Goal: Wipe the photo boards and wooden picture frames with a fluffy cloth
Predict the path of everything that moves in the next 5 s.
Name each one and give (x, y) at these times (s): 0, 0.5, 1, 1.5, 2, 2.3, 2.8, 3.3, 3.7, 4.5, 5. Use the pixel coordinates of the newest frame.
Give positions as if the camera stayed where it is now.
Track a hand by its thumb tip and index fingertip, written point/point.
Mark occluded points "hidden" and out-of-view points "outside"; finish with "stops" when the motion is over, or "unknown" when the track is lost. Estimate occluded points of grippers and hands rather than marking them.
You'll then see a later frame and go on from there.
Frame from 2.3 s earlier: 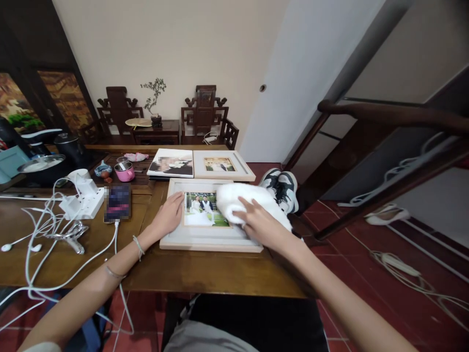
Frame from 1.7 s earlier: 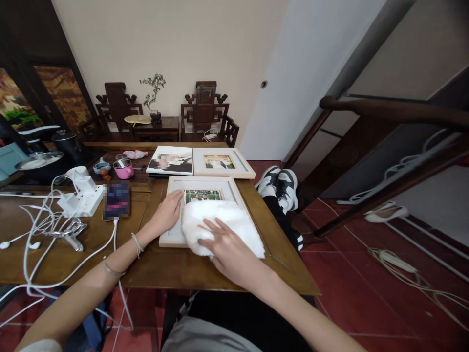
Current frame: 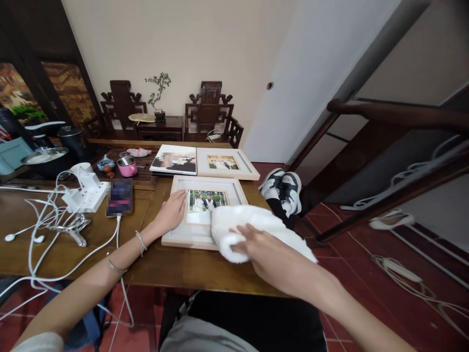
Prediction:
white fluffy cloth: (251, 230) (228, 185) (227, 202) (222, 225) (203, 184) (215, 221) (227, 233) (215, 226) (271, 227) (259, 206) (199, 177)
left hand: (184, 202)/(189, 193) (185, 202)/(189, 194) (185, 203)/(189, 195) (185, 203)/(189, 195) (185, 196)/(182, 180) (184, 198)/(188, 191) (184, 204)/(189, 197) (185, 204)/(189, 195) (188, 203)/(190, 196) (189, 205)/(192, 199) (190, 205)/(193, 199)
right hand: (254, 250)/(228, 248) (227, 203)/(211, 197) (230, 222)/(207, 213) (231, 246)/(202, 246) (195, 204)/(181, 202) (217, 245)/(193, 242) (221, 265)/(200, 252) (208, 257)/(191, 251) (280, 257)/(248, 252) (268, 229)/(244, 226) (200, 191)/(188, 191)

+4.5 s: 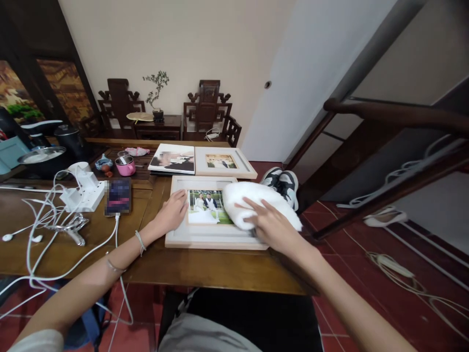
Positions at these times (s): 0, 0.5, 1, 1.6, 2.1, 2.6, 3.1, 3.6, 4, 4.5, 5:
white fluffy cloth: (256, 204) (198, 177) (257, 198) (240, 183) (234, 221) (241, 211) (232, 186) (237, 230) (229, 180) (222, 221) (216, 197)
right hand: (266, 227)/(242, 225) (199, 190)/(187, 190) (263, 215)/(243, 216) (238, 196)/(223, 191) (256, 249)/(221, 241) (249, 231)/(219, 226) (231, 206)/(213, 195) (251, 250)/(218, 250) (228, 197)/(211, 189) (234, 245)/(203, 238) (221, 214)/(196, 210)

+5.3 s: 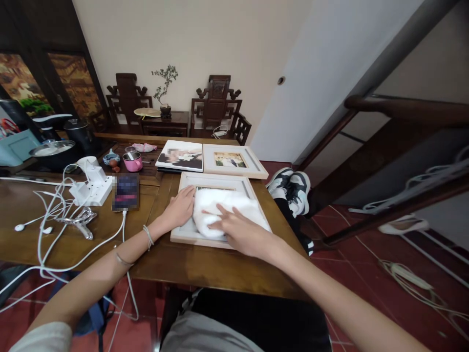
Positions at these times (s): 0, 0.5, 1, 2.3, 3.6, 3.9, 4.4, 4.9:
white fluffy cloth: (226, 212) (217, 206) (229, 219) (275, 209) (292, 239) (254, 182) (252, 224) (245, 201)
right hand: (235, 232)/(205, 227) (217, 224)/(193, 220) (233, 241)/(207, 238) (279, 228)/(256, 222) (298, 265)/(262, 255) (250, 198)/(236, 190) (271, 248)/(233, 240) (251, 218)/(225, 213)

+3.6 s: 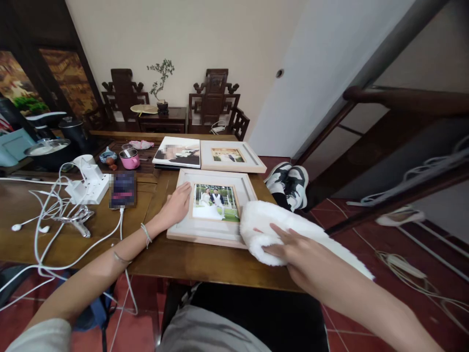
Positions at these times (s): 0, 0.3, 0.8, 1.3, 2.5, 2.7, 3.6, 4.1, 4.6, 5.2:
white fluffy cloth: (287, 233) (250, 176) (248, 219) (241, 196) (231, 211) (228, 175) (211, 179) (236, 218) (246, 222) (240, 223)
left hand: (189, 196)/(196, 189) (189, 196)/(195, 189) (190, 196)/(195, 190) (190, 196)/(195, 190) (190, 196)/(196, 188) (191, 196)/(196, 187) (190, 189)/(192, 178) (191, 189)/(194, 184) (189, 196)/(195, 189) (188, 196)/(195, 188)
right hand: (293, 257)/(258, 249) (246, 193)/(233, 186) (267, 241)/(230, 235) (247, 213)/(222, 208) (244, 232)/(213, 228) (228, 192)/(207, 186) (206, 193)/(189, 193) (244, 238)/(215, 241) (248, 249)/(222, 246) (244, 252)/(214, 245)

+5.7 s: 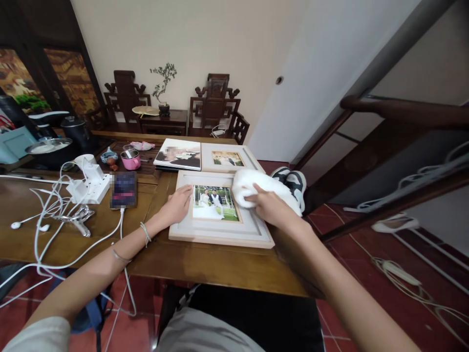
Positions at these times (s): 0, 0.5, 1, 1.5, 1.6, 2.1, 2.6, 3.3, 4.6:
white fluffy cloth: (261, 192) (214, 172) (273, 208) (252, 179) (254, 182) (258, 209) (257, 212) (238, 180) (231, 224)
right hand: (265, 206)/(243, 200) (212, 186)/(196, 185) (276, 223)/(251, 226) (254, 194)/(235, 188) (256, 198)/(236, 193) (260, 228)/(234, 219) (256, 231)/(231, 224) (240, 198)/(220, 190) (251, 249)/(209, 242)

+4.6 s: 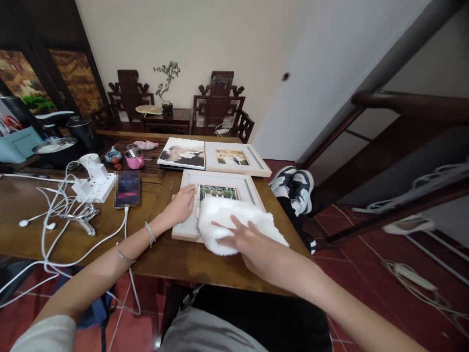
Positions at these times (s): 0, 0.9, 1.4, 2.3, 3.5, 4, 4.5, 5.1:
white fluffy cloth: (236, 224) (229, 201) (216, 191) (245, 220) (258, 233) (273, 191) (214, 171) (290, 231)
left hand: (193, 197)/(199, 191) (194, 196)/(200, 190) (194, 188)/(195, 178) (195, 192)/(200, 188) (198, 198)/(201, 190) (198, 200)/(202, 191) stops
right hand: (257, 250)/(214, 243) (239, 220)/(207, 215) (208, 207)/(191, 205) (249, 249)/(218, 238) (266, 267)/(233, 262) (276, 208)/(251, 204) (213, 183)/(199, 183) (301, 253)/(262, 251)

